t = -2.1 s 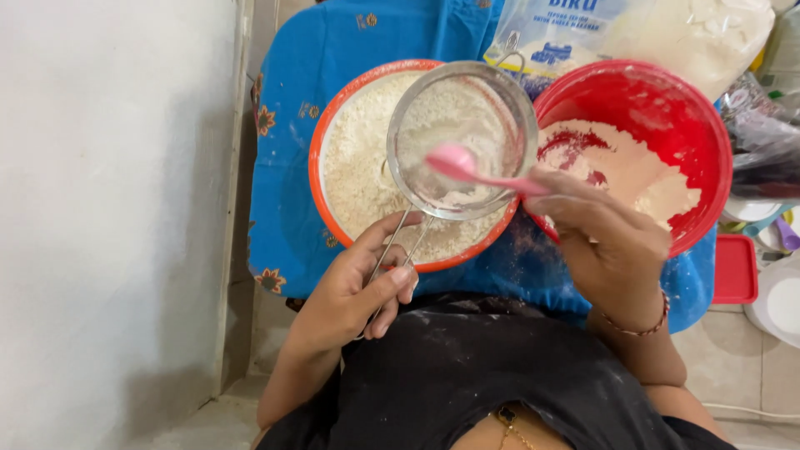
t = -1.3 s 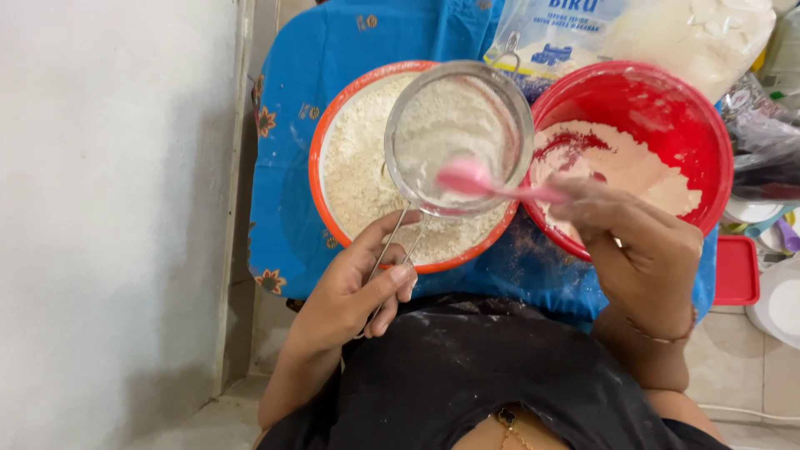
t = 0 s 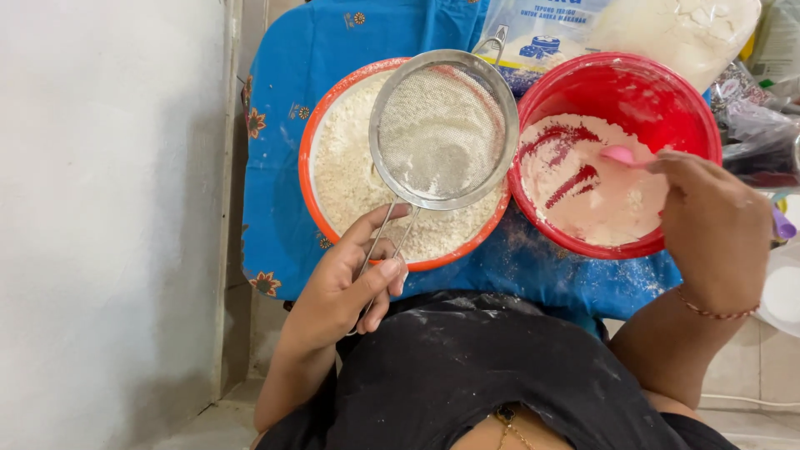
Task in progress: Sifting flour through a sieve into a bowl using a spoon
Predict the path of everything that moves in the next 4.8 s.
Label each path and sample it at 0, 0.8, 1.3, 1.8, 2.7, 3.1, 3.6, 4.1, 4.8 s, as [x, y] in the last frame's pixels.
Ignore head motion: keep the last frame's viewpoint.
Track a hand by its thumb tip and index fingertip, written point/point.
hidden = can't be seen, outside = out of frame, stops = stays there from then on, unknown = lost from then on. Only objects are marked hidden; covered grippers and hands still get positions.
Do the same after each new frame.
metal mesh sieve: [442, 136] [440, 140] [443, 140] [444, 141] [456, 148] [468, 155] [460, 154] stops
pink plastic spoon: [640, 162] [625, 182] [568, 186] [577, 160] [652, 145] [521, 164] [549, 180] [505, 185] [495, 195]
left hand: [392, 262]/[405, 207] [391, 265]/[404, 209] [395, 263]/[408, 207] [396, 264]/[408, 208] [405, 265]/[419, 210] [408, 271]/[427, 219] [403, 271]/[419, 218] stops
right hand: [683, 180]/[662, 166] [637, 155]/[638, 139] [589, 190]/[585, 172] [602, 161]/[596, 151] [729, 149]/[693, 129] [560, 190]/[547, 167] [581, 197]/[587, 163] [531, 209]/[536, 183] [517, 215]/[514, 194]

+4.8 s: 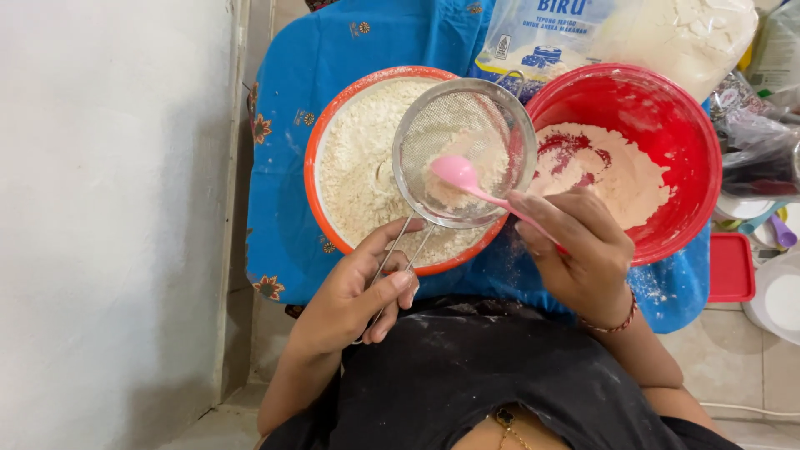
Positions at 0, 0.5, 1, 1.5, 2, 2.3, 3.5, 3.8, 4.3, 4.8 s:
pink plastic spoon: [496, 200] [522, 182] [509, 178] [501, 193] [505, 194] [530, 178] [509, 179] [528, 171] [515, 175] [496, 187]
right hand: [518, 220]/[516, 199] [552, 199]/[544, 177] [534, 199]/[526, 177] [524, 208]/[517, 189] [529, 206]/[521, 189] [553, 195]/[546, 175] [537, 191]/[533, 168] [553, 184]/[552, 156] [539, 192]/[534, 168] [526, 206]/[521, 178]

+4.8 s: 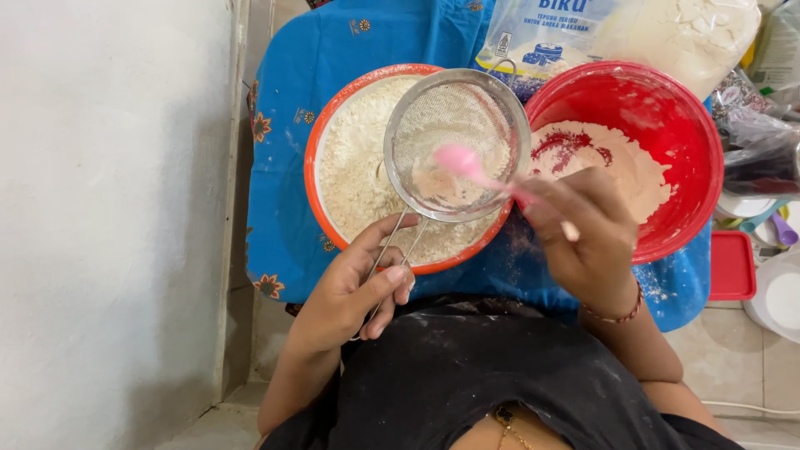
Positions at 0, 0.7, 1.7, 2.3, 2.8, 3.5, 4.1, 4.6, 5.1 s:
metal mesh sieve: [454, 151] [441, 139] [376, 109] [432, 138] [441, 141] [423, 127] [426, 125] [427, 126] [450, 134]
pink plastic spoon: [498, 186] [500, 189] [500, 167] [506, 162] [492, 172] [681, 167] [622, 207] [618, 190] [682, 130]
left hand: [398, 269]/[415, 217] [391, 266]/[403, 208] [348, 247]/[355, 190] [390, 260]/[399, 206] [394, 262]/[405, 208] [385, 255]/[394, 196] [387, 255]/[394, 197] [386, 256]/[398, 200] [400, 261]/[415, 204]
right hand: [527, 206]/[522, 178] [526, 215]/[524, 200] [509, 179]/[505, 159] [524, 181]/[523, 158] [527, 187]/[510, 161] [713, 165]/[707, 158] [626, 194]/[625, 195] [655, 167]/[643, 167] [745, 132]/[744, 121]

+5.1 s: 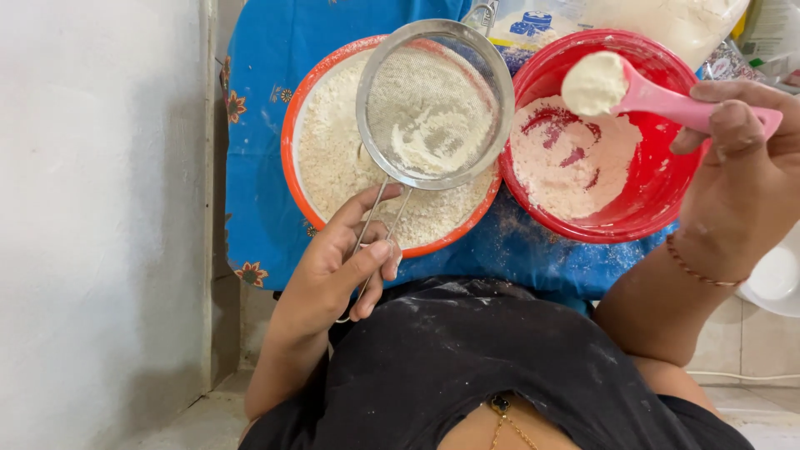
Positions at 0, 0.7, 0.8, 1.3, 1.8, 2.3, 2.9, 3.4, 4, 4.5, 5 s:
metal mesh sieve: [431, 112] [412, 95] [380, 95] [426, 107] [419, 106] [416, 109] [416, 107] [419, 107] stops
pink plastic spoon: [669, 105] [549, 121] [588, 106] [477, 142] [470, 148] [474, 127] [485, 105] [485, 116] [473, 138] [471, 136] [465, 151]
left hand: [382, 246]/[397, 187] [365, 241]/[377, 177] [341, 245]/[350, 182] [373, 243]/[390, 183] [370, 237]/[386, 179] [369, 238]/[382, 180] [369, 238]/[384, 180] [370, 236]/[386, 179] [374, 236]/[386, 178] stops
right hand: [732, 106]/[731, 95] [582, 144]/[594, 112] [650, 124]/[646, 91] [499, 160]/[499, 130] [506, 159]/[503, 137] [499, 148]/[500, 124] [505, 130]/[509, 106] [510, 142]/[513, 112] [499, 158]/[499, 137] [493, 153]/[491, 132] [491, 169]/[486, 145]

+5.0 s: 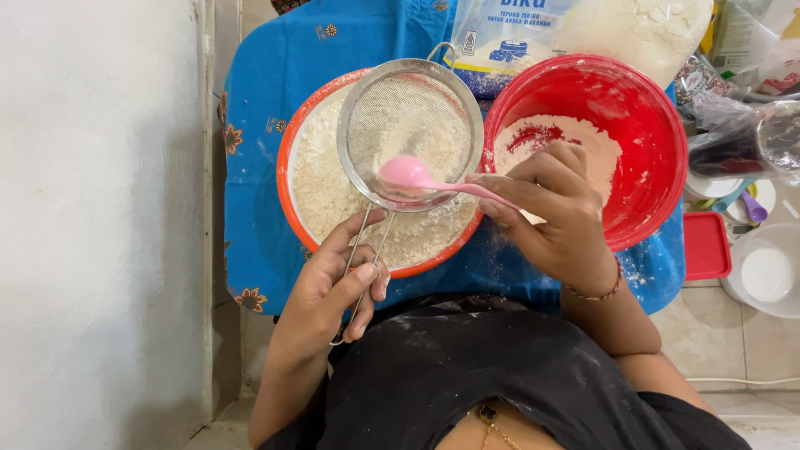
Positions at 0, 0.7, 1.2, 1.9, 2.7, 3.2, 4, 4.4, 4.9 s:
metal mesh sieve: [408, 143] [407, 143] [403, 141] [337, 120] [314, 116] [306, 112] [311, 113] [314, 112] [318, 113]
pink plastic spoon: [450, 186] [488, 141] [468, 167] [494, 203] [462, 145] [412, 170] [422, 166] [410, 148] [491, 148]
left hand: [369, 266]/[380, 211] [370, 266]/[380, 211] [367, 268]/[376, 210] [328, 253]/[331, 196] [309, 255]/[313, 196] [303, 254]/[305, 194] [305, 254]/[307, 195] stops
right hand: [476, 203]/[470, 180] [513, 166]/[515, 141] [491, 190]/[496, 168] [518, 209]/[514, 193] [475, 155]/[475, 143] [422, 185]/[419, 174] [436, 177]/[432, 164] [427, 169]/[418, 151] [532, 144]/[522, 133]

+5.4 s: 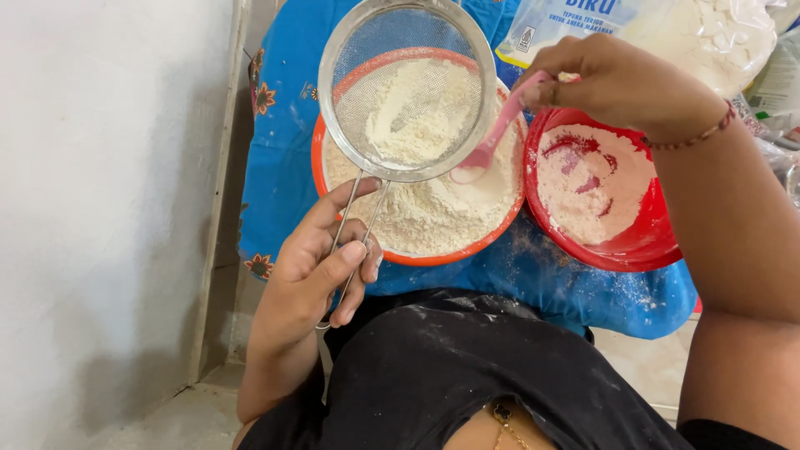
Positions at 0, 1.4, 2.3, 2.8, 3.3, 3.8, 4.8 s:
metal mesh sieve: [405, 95] [388, 86] [368, 85] [437, 117] [462, 130] [455, 128] [440, 116]
pink plastic spoon: [504, 120] hidden [517, 159] [534, 157] [494, 162] [512, 176] [675, 152]
left hand: [358, 244]/[370, 181] [349, 237]/[360, 174] [346, 224]/[353, 166] [386, 240]/[405, 187] [399, 252]/[418, 198] [400, 245]/[418, 192] [393, 242]/[406, 187]
right hand: [540, 94]/[525, 96] [457, 154]/[453, 144] [538, 187]/[539, 171] [565, 201]/[573, 176] [516, 187]/[514, 168] [541, 205]/[544, 184] [717, 160]/[707, 147]

